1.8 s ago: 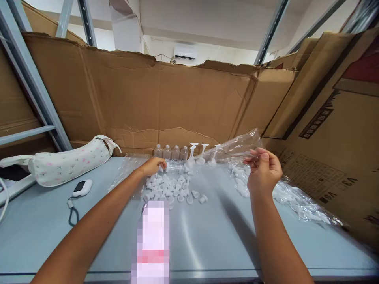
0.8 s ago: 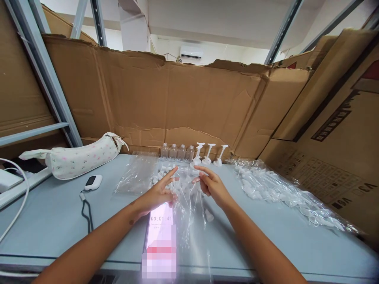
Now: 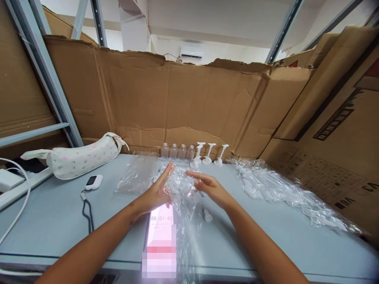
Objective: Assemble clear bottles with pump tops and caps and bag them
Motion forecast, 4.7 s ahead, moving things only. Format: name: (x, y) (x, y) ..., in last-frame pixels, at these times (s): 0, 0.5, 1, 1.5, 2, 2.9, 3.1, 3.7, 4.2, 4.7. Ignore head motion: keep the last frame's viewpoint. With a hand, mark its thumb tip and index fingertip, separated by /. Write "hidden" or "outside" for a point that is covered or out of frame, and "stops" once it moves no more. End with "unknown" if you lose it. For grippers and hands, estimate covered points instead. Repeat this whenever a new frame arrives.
clear plastic bag: (184, 204) (185, 202) (181, 181) (193, 171) (185, 159) (155, 155) (145, 161) (142, 168) (140, 170) (135, 172)
clear ribbed bottle: (182, 169) (182, 169) (182, 169) (182, 169) (182, 169) (182, 169) (182, 169) (179, 167) (199, 160) (207, 166)
white pump top: hidden hidden hidden hidden hidden (196, 168) (197, 169) (200, 156) (203, 140) (221, 154)
left hand: (178, 198)/(171, 161) (170, 185)/(165, 156) (172, 185)/(170, 163) (178, 223)/(187, 184) (177, 185)/(181, 180) (140, 167)/(146, 161) (133, 170)/(139, 160) (130, 172)/(135, 162) (146, 175)/(149, 169) (156, 192)/(159, 173)
right hand: (194, 181)/(186, 173) (193, 191)/(183, 178) (192, 186)/(184, 177) (202, 174)/(196, 165) (200, 174)/(196, 161) (208, 173)/(202, 166) (199, 173)/(195, 166) (187, 171)/(180, 163) (203, 161)/(205, 151) (210, 169)/(208, 160)

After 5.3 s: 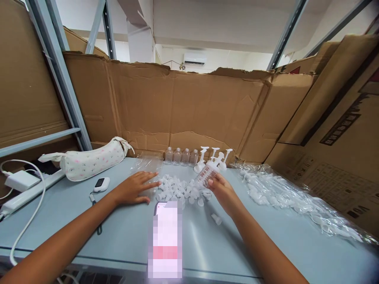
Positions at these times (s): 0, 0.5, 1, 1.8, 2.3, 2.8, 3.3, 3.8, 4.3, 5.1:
clear ribbed bottle: (205, 175) (201, 180) (198, 185) (188, 182) (183, 180) (183, 178) (181, 179) (171, 189) (167, 190) (164, 191)
white pump top: (217, 162) (212, 172) (215, 181) (207, 181) (219, 165) (214, 165) stops
left hand: (150, 201)/(161, 185) (173, 197)/(174, 183) (187, 192)/(183, 185) (177, 186)/(174, 181) (172, 183)/(170, 182) (172, 182)/(171, 180) (175, 184)/(171, 192) (162, 181)/(161, 186) (177, 204)/(175, 204) (174, 206)/(172, 205)
right hand: (208, 179)/(205, 171) (206, 182)/(202, 176) (218, 172)/(205, 178) (214, 172)/(208, 173) (217, 155)/(220, 159) (220, 142)/(218, 140) (185, 181)/(185, 177) (174, 184)/(182, 199) (178, 187)/(169, 189) (177, 191)/(162, 190)

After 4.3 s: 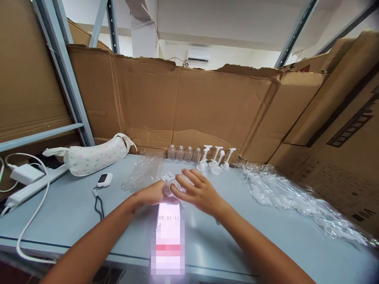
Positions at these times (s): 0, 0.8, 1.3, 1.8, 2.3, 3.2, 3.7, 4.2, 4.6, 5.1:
clear ribbed bottle: (171, 187) (168, 188) (177, 175) (183, 166) (177, 159) (171, 158) stops
clear plastic bag: hidden hidden hidden hidden hidden (257, 185) (249, 186) (250, 171) (250, 154) (206, 188)
left hand: (179, 202)/(177, 201) (177, 203)/(175, 202) (172, 181)/(172, 169) (171, 174)/(171, 181) (174, 189)/(181, 182) (178, 191)/(181, 191) (206, 214)/(213, 212) (207, 208)/(208, 213) (194, 188)/(203, 185) (180, 183)/(185, 176)
right hand: (182, 184)/(172, 187) (180, 189)/(165, 187) (183, 182)/(181, 170) (190, 167)/(182, 161) (174, 166)/(177, 160) (255, 175)/(264, 180) (246, 177)/(254, 181) unknown

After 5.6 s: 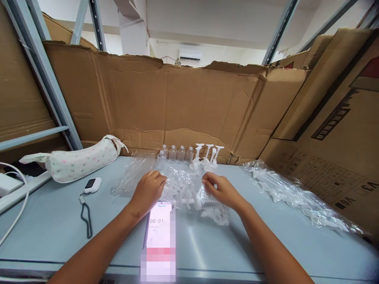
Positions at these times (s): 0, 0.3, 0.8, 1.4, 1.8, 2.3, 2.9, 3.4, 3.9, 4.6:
clear plastic bag: (192, 193) (193, 196) (198, 201) (191, 203) (191, 194) (195, 165) (194, 157) (210, 155) (217, 150) (225, 150)
clear ribbed bottle: (207, 210) (208, 212) (210, 215) (201, 213) (196, 196) (181, 162) (176, 162) (170, 168) (168, 168) (178, 171)
white pump top: (221, 216) (223, 217) (227, 220) (220, 219) (214, 203) (200, 152) (196, 149) (188, 161) (184, 163) hidden
left hand: (163, 181)/(168, 180) (167, 178)/(165, 172) (179, 197)/(183, 195) (186, 212)/(189, 206) (180, 197)/(178, 197) (166, 170)/(163, 173) (164, 169)/(162, 173) (158, 170)/(155, 174) (157, 171)/(155, 174) (171, 178)/(174, 178)
right hand: (204, 182)/(206, 187) (206, 184)/(205, 188) (206, 185)/(208, 190) (197, 186)/(196, 191) (202, 179)/(200, 182) (226, 163)/(228, 155) (220, 166)/(221, 167) (236, 161)/(239, 163) (244, 159)/(247, 161) (246, 160)/(247, 163)

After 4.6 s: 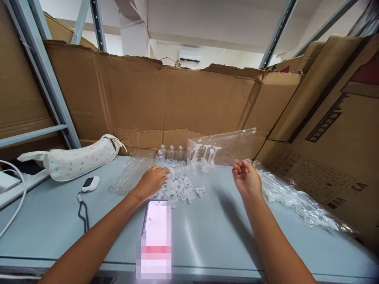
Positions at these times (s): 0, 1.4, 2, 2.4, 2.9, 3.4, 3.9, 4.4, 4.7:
clear plastic bag: (222, 150) (183, 198) (184, 167) (176, 159) (147, 146) (137, 169) (130, 170) stops
clear ribbed bottle: (176, 170) hidden hidden hidden (177, 172) (177, 175) (181, 173) (182, 177) (179, 172)
white pump top: hidden hidden hidden hidden hidden hidden (200, 163) (201, 173) (210, 165)
left hand: (169, 177)/(172, 178) (168, 179)/(166, 160) (179, 198)/(185, 180) (174, 186)/(176, 168) (128, 164)/(123, 145) (123, 169)/(122, 155) (172, 183)/(172, 170) (168, 180)/(168, 184) (165, 175)/(165, 183)
right hand: (242, 160)/(243, 163) (198, 175)/(198, 164) (208, 171)/(201, 161) (196, 179)/(192, 166) (191, 184)/(181, 173) (187, 181)/(178, 170) (195, 171)/(194, 162) (201, 166)/(193, 168) (212, 158)/(203, 162)

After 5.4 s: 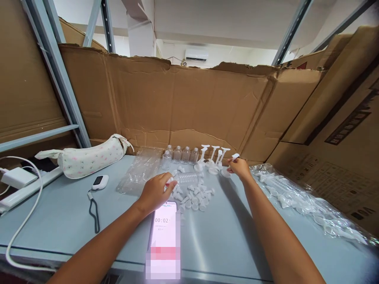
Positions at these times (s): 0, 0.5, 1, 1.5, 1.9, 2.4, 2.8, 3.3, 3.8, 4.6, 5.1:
clear ribbed bottle: (185, 180) (189, 183) (181, 180) (183, 180) (178, 172) (171, 167) (172, 163) (181, 155) (178, 158) stops
small white cap: hidden hidden hidden hidden (169, 180) (163, 173) (161, 171) (177, 192) hidden hidden hidden
left hand: (175, 181)/(173, 184) (179, 185)/(178, 184) (172, 173)/(173, 189) (178, 183)/(174, 188) (169, 169)/(168, 188) (168, 175)/(165, 167) (167, 167)/(164, 171) (182, 196)/(186, 191) (192, 219)/(198, 208) (184, 201)/(190, 194) (183, 198)/(188, 195)
right hand: (227, 160)/(229, 164) (200, 175)/(192, 171) (191, 176)/(180, 171) (187, 183)/(179, 173) (182, 169)/(173, 166) (178, 168)/(170, 161) (178, 165)/(169, 158) (180, 159)/(182, 149) (176, 164)/(177, 158) unknown

